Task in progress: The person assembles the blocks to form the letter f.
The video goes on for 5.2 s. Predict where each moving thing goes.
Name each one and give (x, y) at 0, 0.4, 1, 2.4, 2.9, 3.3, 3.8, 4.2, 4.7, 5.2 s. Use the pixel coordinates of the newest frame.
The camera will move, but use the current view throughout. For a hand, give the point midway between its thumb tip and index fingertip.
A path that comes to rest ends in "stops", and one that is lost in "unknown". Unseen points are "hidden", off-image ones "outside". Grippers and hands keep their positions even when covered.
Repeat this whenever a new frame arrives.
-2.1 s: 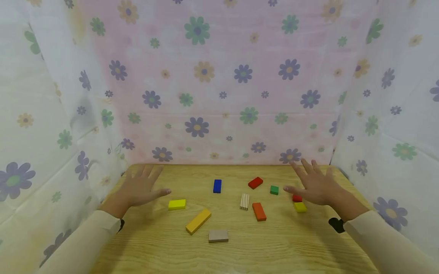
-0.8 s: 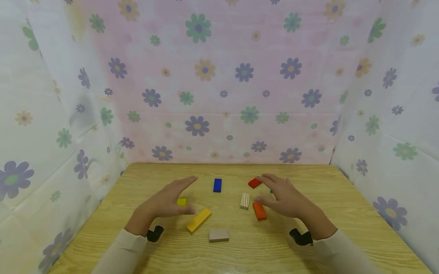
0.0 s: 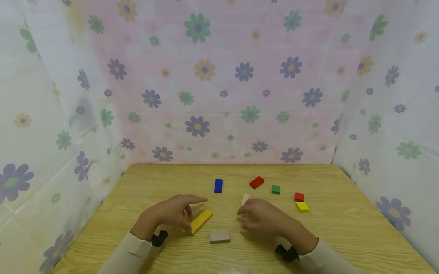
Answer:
long golden-yellow block: (201, 221) (201, 222) (205, 223) (210, 221) (212, 220) (214, 218) (220, 218) (224, 219) stops
plain tan wooden block: (220, 237) (220, 237) (220, 236) (221, 238) (223, 240) (225, 245) stops
left hand: (204, 216) (204, 220) (206, 218) (211, 221) (213, 220) (216, 219) (221, 219) (225, 220) stops
right hand: (243, 222) (235, 235) (233, 240) (226, 237) (230, 241) (232, 248) stops

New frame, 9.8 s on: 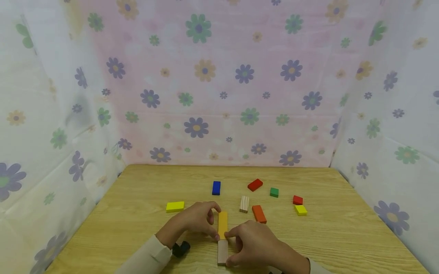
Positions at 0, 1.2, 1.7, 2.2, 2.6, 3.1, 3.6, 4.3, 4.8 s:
blue block: (216, 188) (216, 188) (216, 188) (216, 188) (216, 188) (217, 188) (218, 188) (219, 192) (222, 197)
left hand: (224, 226) (218, 197) (218, 188) (216, 187) (217, 188) (218, 189) (221, 190) (222, 193) (224, 199)

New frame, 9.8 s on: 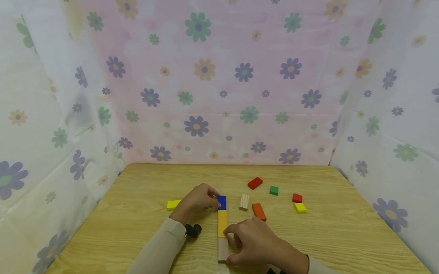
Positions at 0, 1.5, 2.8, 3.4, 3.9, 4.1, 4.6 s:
right hand: (228, 249) (228, 249) (240, 213) (250, 200) stops

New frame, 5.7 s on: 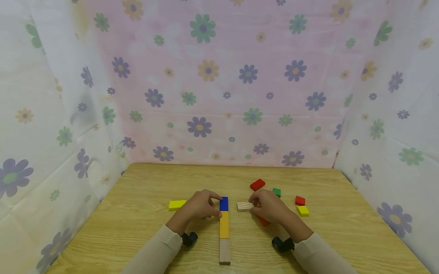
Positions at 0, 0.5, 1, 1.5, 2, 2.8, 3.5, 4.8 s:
striped pale wooden block: (245, 206) (244, 204) (242, 200) (239, 199) (237, 201) stops
right hand: (254, 207) (253, 205) (251, 201) (248, 201) (245, 203) stops

